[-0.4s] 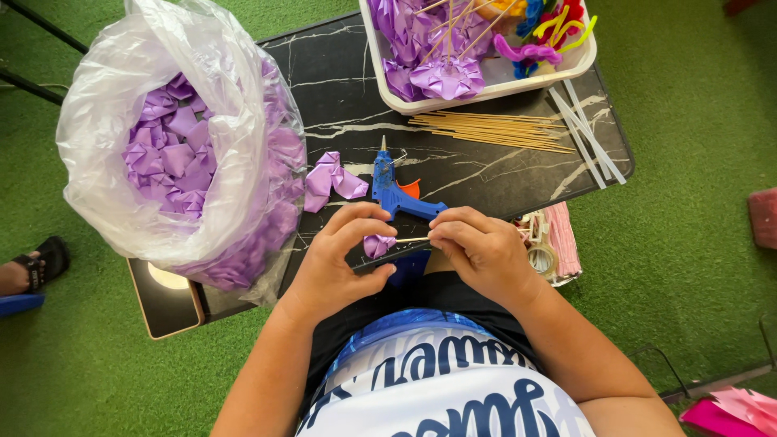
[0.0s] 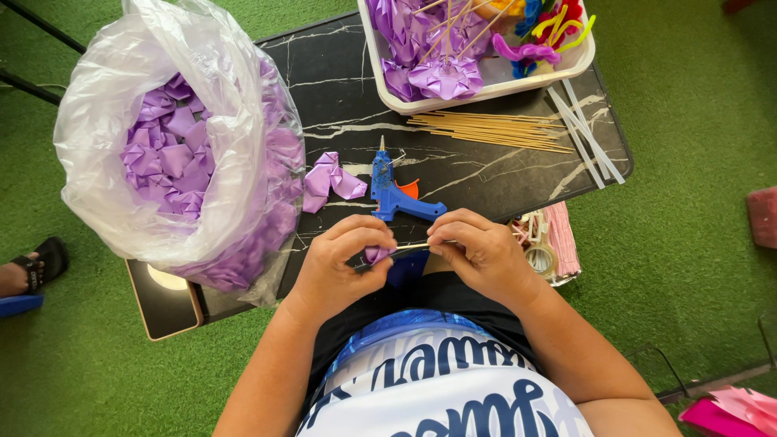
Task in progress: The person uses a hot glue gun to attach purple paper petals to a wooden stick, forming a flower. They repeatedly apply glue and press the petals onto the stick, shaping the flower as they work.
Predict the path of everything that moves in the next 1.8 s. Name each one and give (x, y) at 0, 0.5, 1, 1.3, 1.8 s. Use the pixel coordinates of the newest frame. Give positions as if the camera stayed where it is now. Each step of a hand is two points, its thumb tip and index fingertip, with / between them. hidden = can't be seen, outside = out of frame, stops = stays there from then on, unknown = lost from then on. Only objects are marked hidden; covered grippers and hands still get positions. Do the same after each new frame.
wooden stick with purple flower bud: (415, 245) (472, 170) stops
blue hot glue gun: (392, 195) (392, 195) (389, 193) (414, 200) (428, 220)
folded purple petal: (316, 188) (318, 184) (322, 181) (331, 193) (347, 208)
left hand: (392, 256)/(396, 243) (316, 193)/(314, 182) (319, 194)/(312, 168) (331, 204)/(318, 172) (351, 217)/(349, 191)
right hand: (432, 243)/(431, 245) (483, 179)/(484, 172) (396, 221)/(393, 178) (431, 221)/(427, 177) (437, 234)/(427, 225)

